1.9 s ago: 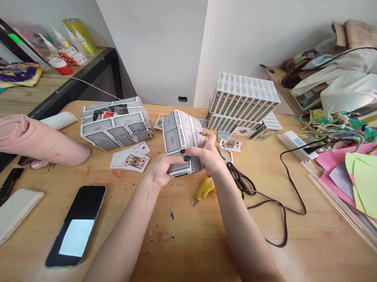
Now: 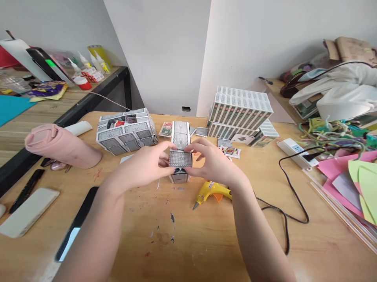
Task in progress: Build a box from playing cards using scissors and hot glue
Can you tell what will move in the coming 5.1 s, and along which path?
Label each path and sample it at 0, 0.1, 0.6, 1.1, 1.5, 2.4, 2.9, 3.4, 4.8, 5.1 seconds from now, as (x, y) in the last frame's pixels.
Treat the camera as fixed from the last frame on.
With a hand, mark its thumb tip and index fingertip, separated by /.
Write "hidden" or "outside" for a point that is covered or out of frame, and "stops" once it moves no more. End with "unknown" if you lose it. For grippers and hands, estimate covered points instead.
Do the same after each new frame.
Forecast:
left hand: (175, 168)/(179, 152) (174, 168)/(180, 153) (177, 168)/(185, 155) (177, 168)/(180, 164) (179, 166)/(181, 162) (182, 165)/(187, 158) (178, 168)/(180, 161) (177, 166)/(181, 158) (181, 167)/(182, 156) (181, 166)/(181, 157)
right hand: (187, 169)/(183, 154) (186, 170)/(183, 155) (190, 172)/(188, 156) (190, 169)/(188, 157) (189, 171)/(184, 157) (192, 167)/(189, 157) (189, 170)/(188, 160) (188, 166)/(188, 156) (191, 166)/(193, 156) (190, 167)/(192, 158)

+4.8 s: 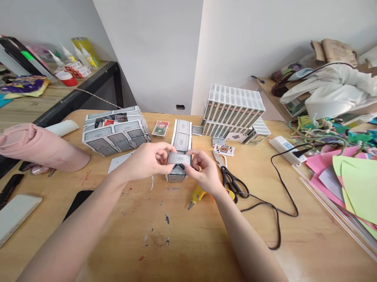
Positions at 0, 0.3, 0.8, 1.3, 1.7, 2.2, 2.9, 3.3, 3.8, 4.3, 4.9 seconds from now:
left hand: (175, 168)/(175, 156) (175, 167)/(175, 157) (175, 165)/(176, 156) (175, 169)/(176, 157) (172, 168)/(175, 159) (175, 165)/(168, 162) (173, 170)/(171, 162) (174, 171)/(172, 163) (172, 167)/(173, 158) stops
right hand: (184, 167)/(187, 156) (184, 167)/(186, 158) (184, 166)/(186, 158) (183, 167)/(184, 158) (186, 172)/(183, 160) (184, 168)/(185, 163) (182, 171)/(183, 159) stops

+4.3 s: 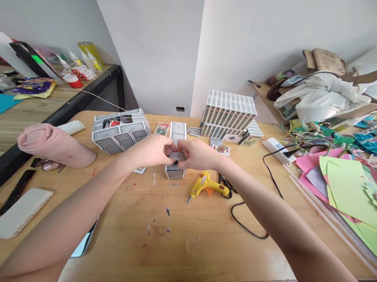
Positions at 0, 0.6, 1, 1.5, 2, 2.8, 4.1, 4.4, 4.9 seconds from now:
yellow hot glue gun: (204, 183) (204, 183) (204, 183) (205, 184) (206, 181) (250, 163) (253, 166) stops
right hand: (181, 164)/(181, 157) (180, 165)/(180, 156) (212, 170)/(211, 169) (222, 188)/(218, 188) (223, 189)/(219, 188) (255, 176)/(257, 176) (181, 164)/(179, 154) (180, 164)/(180, 155) (182, 165)/(181, 157)

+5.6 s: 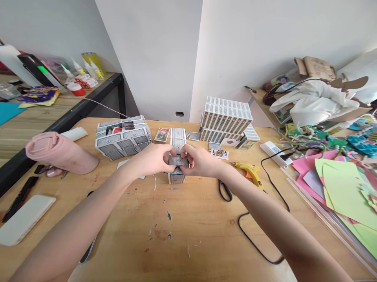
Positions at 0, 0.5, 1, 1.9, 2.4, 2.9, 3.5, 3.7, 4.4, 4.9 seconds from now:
left hand: (174, 168)/(175, 160) (174, 169)/(176, 158) (175, 170)/(175, 162) (177, 170)/(175, 160) (176, 169)/(175, 160) (175, 168)/(174, 161) (174, 170)/(172, 162) (174, 169)/(172, 162) (180, 168)/(180, 160) (181, 172)/(179, 161)
right hand: (184, 169)/(185, 160) (188, 168)/(186, 159) (188, 169)/(186, 161) (189, 170)/(191, 159) (188, 169)/(193, 160) (188, 168)/(192, 161) (187, 172)/(184, 161) stops

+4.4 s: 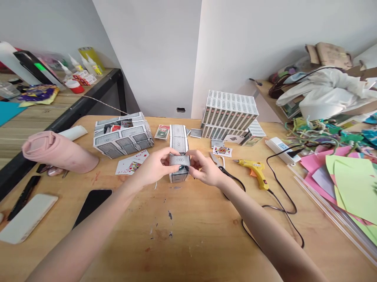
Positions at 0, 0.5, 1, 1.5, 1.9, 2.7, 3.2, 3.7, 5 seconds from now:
small patterned playing-card box: (179, 154) (178, 153) (177, 153) (178, 154) (178, 154) (178, 154) (178, 154) (177, 154) (170, 153)
left hand: (180, 168)/(181, 159) (182, 171)/(179, 159) (181, 172)/(178, 160) (182, 169)/(181, 159) (181, 170)/(180, 159) (179, 170)/(178, 160) (179, 171)/(178, 160) (176, 169)/(178, 160) (167, 169)/(169, 157)
right hand: (188, 171)/(186, 159) (186, 171)/(184, 161) (186, 172)/(183, 163) (188, 171)/(186, 159) (187, 171)/(184, 160) (186, 173)/(187, 161) (187, 172)/(187, 162) (185, 172)/(185, 158) (196, 169)/(192, 169)

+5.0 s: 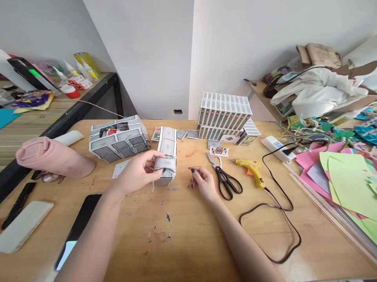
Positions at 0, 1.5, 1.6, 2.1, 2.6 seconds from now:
small patterned playing-card box: (166, 155) (188, 174) stops
left hand: (163, 172)/(165, 159) (160, 175)/(164, 176) (160, 171)/(167, 171) (158, 167)/(169, 168) (158, 167)/(169, 167)

